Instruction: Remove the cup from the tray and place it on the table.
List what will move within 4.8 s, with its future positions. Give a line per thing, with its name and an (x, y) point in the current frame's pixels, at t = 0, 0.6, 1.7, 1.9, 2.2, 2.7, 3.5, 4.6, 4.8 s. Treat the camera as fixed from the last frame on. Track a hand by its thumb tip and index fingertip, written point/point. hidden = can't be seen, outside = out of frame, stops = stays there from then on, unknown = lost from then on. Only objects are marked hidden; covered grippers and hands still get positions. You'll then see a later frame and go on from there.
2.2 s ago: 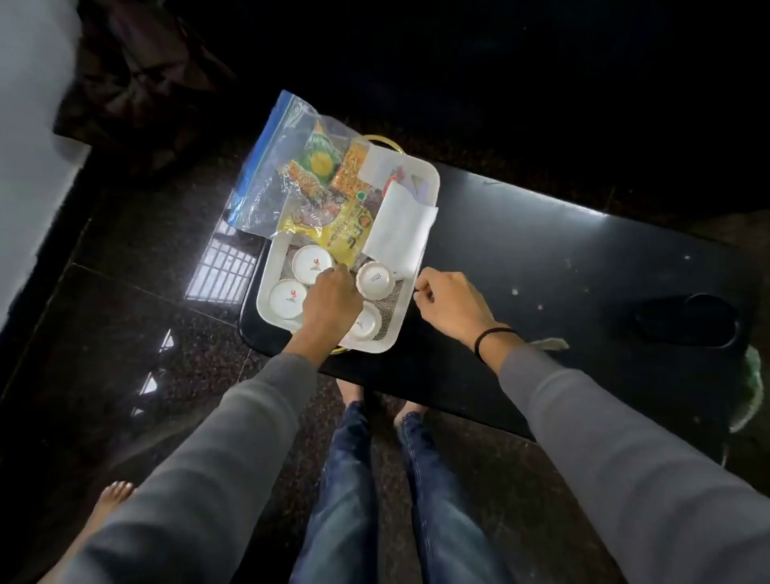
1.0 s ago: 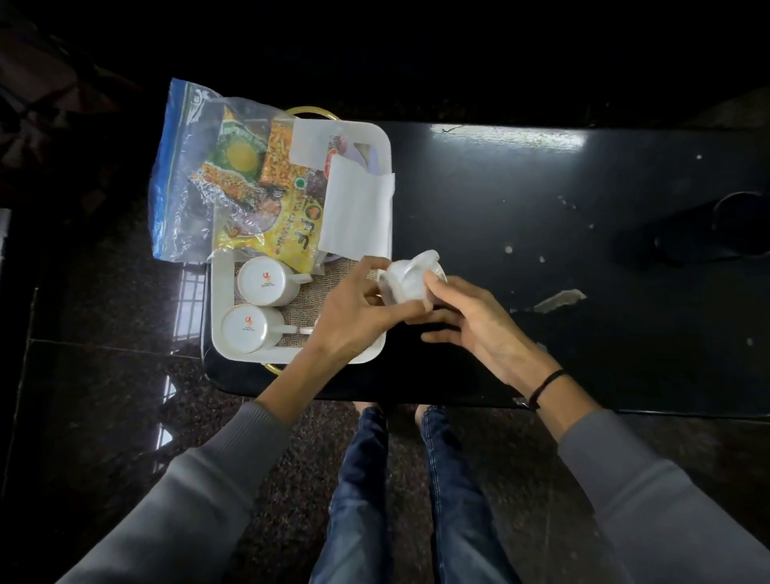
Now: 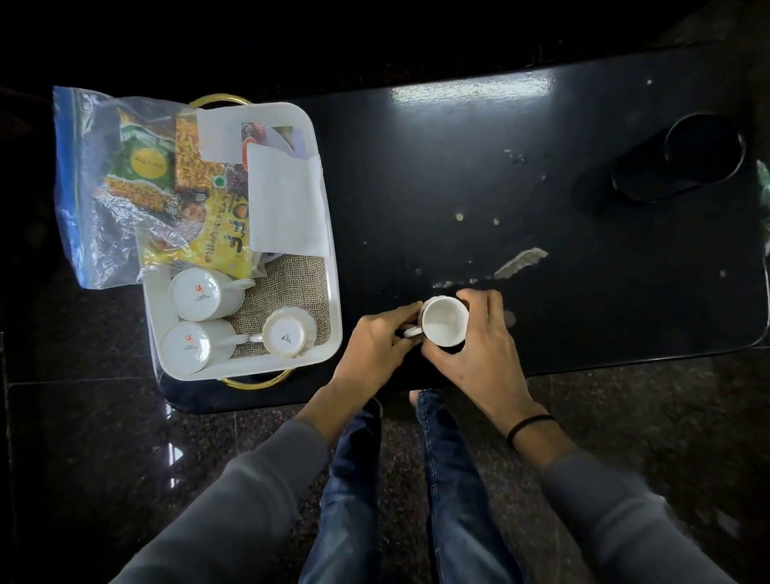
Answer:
small patterned white cup: (289, 332) (289, 332) (288, 329) (275, 316) (322, 288) (496, 314) (558, 308) (546, 307) (546, 307)
left hand: (414, 338)/(419, 300) (412, 338)/(412, 294) (298, 346)/(286, 298) (299, 329)/(274, 285) (331, 283)/(321, 273) (484, 295)/(491, 305) (525, 331)/(537, 294) (512, 318)/(506, 278) (433, 308)/(430, 276)
right hand: (423, 344)/(456, 303) (420, 344)/(452, 295) (288, 328)/(289, 298) (285, 305)/(291, 295) (358, 258)/(345, 259) (504, 305)/(507, 275) (551, 333)/(546, 275) (517, 317)/(508, 276) (441, 310)/(431, 274)

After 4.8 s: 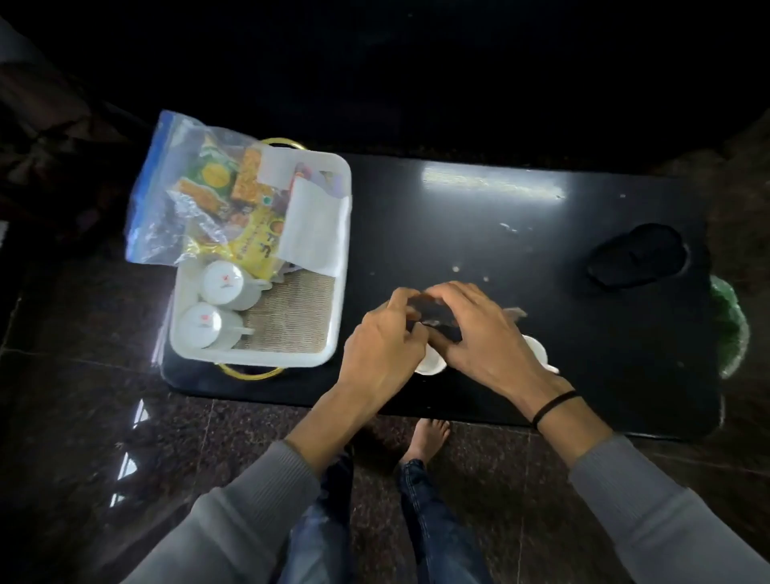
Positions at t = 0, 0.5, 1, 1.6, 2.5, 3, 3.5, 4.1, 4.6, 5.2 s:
white mug with red logo: (230, 285) (235, 279) (233, 281) (333, 257) (433, 283) (431, 292) stops
white mug with red logo: (209, 328) (209, 328) (209, 328) (209, 328) (209, 328) (209, 328) (209, 328) (220, 327) (223, 285) (469, 269)
left hand: (418, 325)/(421, 300) (233, 290)/(215, 256) (245, 292)/(219, 261) (319, 258)/(323, 247) (401, 288)/(409, 280) (399, 296)/(406, 289) (369, 300)/(373, 277) (226, 343)/(223, 296) (230, 292)/(211, 261) (458, 278)/(445, 237)
right hand: (425, 330)/(422, 299) (244, 302)/(243, 263) (247, 284)/(244, 269) (312, 270)/(328, 232) (423, 306)/(438, 258) (420, 319)/(435, 268) (379, 304)/(391, 258) (224, 338)/(234, 306) (239, 285)/(266, 276) (450, 267)/(474, 259)

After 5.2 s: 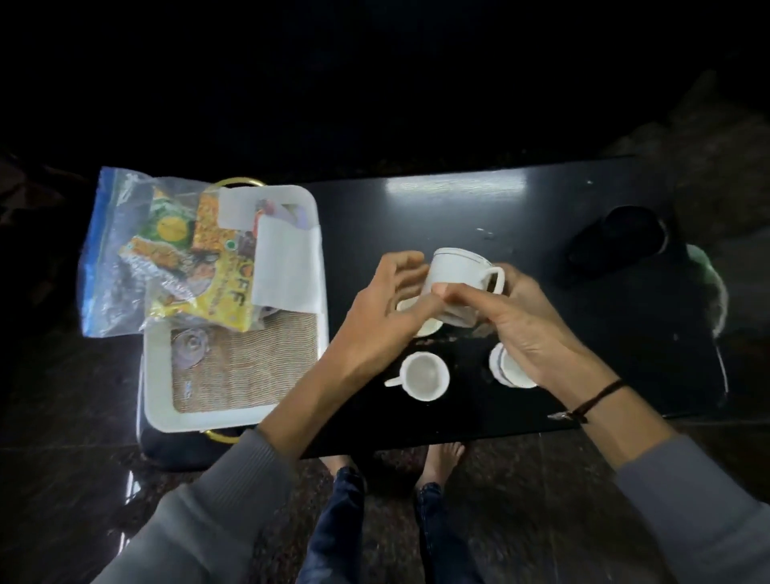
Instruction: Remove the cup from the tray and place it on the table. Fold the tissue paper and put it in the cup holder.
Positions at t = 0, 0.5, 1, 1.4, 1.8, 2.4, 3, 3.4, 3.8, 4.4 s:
white mug with red logo: (457, 287) (528, 280) (516, 296) (512, 301) stops
white tissue paper: (286, 264) (286, 264) (286, 264) (286, 264) (286, 264) (286, 264) (297, 258) (271, 237) (286, 257) (305, 227)
left hand: (449, 300)/(426, 257) (552, 313)/(521, 264) (533, 326)/(508, 280) (519, 329)/(500, 283) (488, 320)/(473, 265) (295, 271)/(271, 238) (285, 258)/(256, 242) (261, 232)/(267, 229) (261, 256)/(272, 255) (303, 228)/(318, 221)
right hand: (439, 289)/(459, 273) (522, 319)/(526, 255) (510, 324)/(512, 274) (518, 326)/(508, 277) (541, 308)/(505, 254) (313, 255)/(309, 231) (305, 247)/(316, 225) (287, 234)/(311, 223) (287, 230)/(287, 238) (307, 217)/(280, 207)

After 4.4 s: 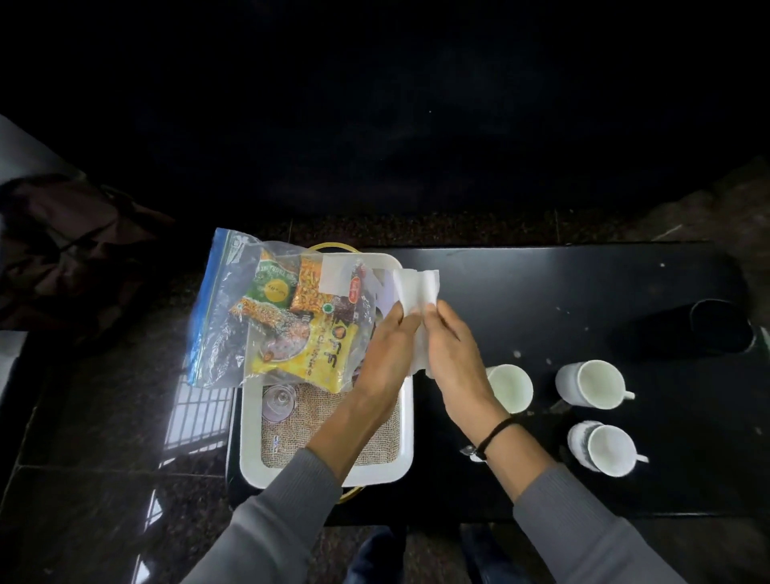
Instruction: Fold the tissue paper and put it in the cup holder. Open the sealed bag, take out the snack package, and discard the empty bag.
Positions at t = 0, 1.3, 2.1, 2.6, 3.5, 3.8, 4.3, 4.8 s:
white tissue paper: (417, 311) (735, 343) (691, 324) (705, 325) stops
clear zip bag with blue seal: (279, 313) (279, 313) (279, 313) (279, 313) (279, 313) (279, 313) (281, 295) (296, 301)
left hand: (415, 311)/(422, 301) (733, 361)/(715, 339) (703, 345)/(700, 333) (724, 351)/(724, 337) (578, 357)/(573, 344) (418, 363)/(417, 352) (198, 336)/(176, 317) (196, 320)/(202, 318)
right hand: (423, 304)/(409, 299) outside (736, 319)/(743, 314) (751, 345)/outside (587, 357)/(595, 353) (430, 357)/(434, 351) (277, 331)/(279, 332) (266, 325)/(267, 326)

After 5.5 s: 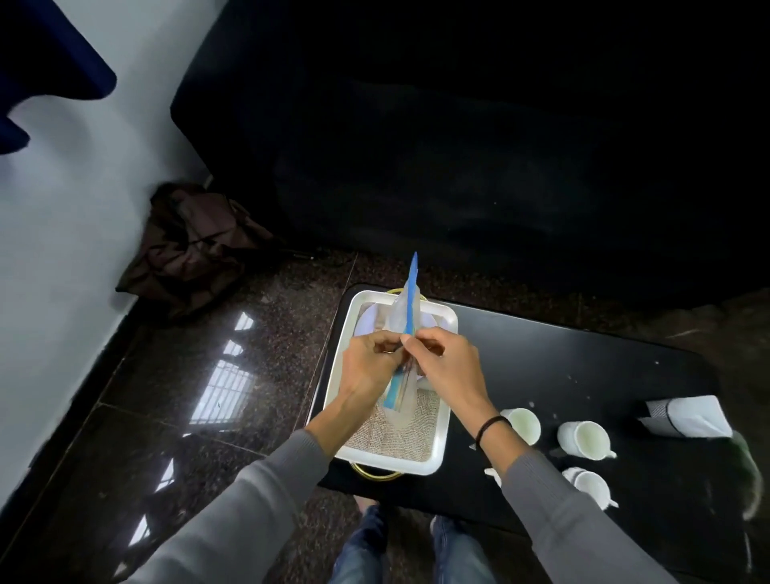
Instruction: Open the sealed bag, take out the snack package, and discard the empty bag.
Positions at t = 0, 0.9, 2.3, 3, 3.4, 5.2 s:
clear zip bag with blue seal: (407, 328) (414, 339) (410, 353) (414, 356) (411, 369) (416, 370)
yellow soya chunks packet: hidden (422, 398) hidden (408, 405) (411, 417) (359, 345)
green snack packet: hidden hidden hidden (405, 359) (404, 377) (406, 399)
orange snack packet: hidden hidden hidden hidden (426, 366) (362, 402)
left hand: (405, 348)/(412, 340) (416, 354)/(425, 356) (409, 372)/(411, 372) (367, 368)/(364, 372) (385, 354)/(379, 364) (368, 367)/(381, 373)
right hand: (407, 334)/(407, 337) (419, 364)/(422, 368) (423, 376)/(424, 383) (482, 378)/(475, 384) (444, 376)/(460, 374) (458, 356)/(468, 362)

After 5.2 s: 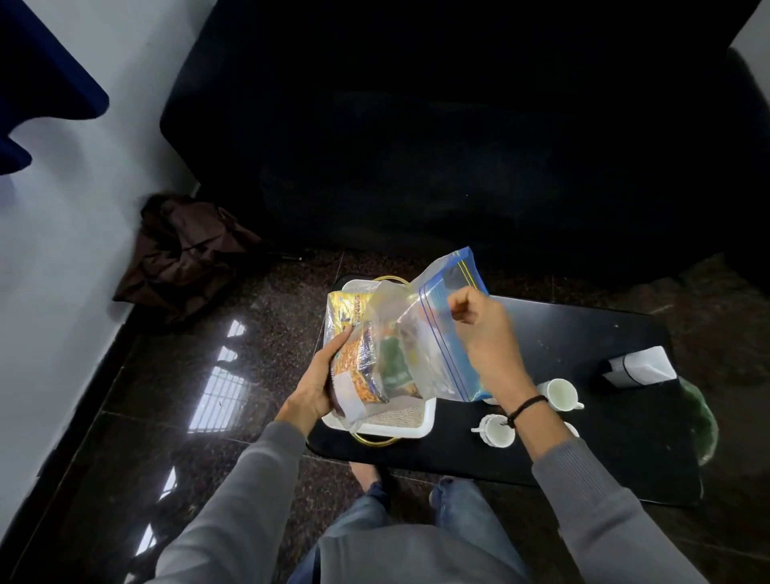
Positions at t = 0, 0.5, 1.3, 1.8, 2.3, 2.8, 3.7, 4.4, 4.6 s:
clear zip bag with blue seal: (403, 341) (413, 344) (409, 371) (394, 363) (340, 356) (334, 356) (385, 336) (406, 348) (397, 340)
yellow soya chunks packet: (351, 313) (367, 310) (389, 318) (402, 323) (432, 307) (415, 309) (388, 302) stops
green snack packet: (395, 361) (389, 366) (387, 389) (380, 382) (335, 383) (324, 383) (373, 358) (399, 347) (406, 344)
orange snack packet: (357, 367) (355, 369) (356, 391) (350, 397) (309, 402) (299, 403) (346, 368) (369, 371) (360, 368)
left hand: (361, 334)/(372, 343) (356, 329)/(376, 338) (350, 349)/(359, 358) (355, 368)/(365, 376) (306, 371)/(326, 369) (297, 373)/(316, 376) (340, 344)/(355, 347) (368, 342)/(378, 348) (357, 340)/(369, 341)
right hand: (433, 312)/(441, 315) (453, 333)/(441, 345) unknown

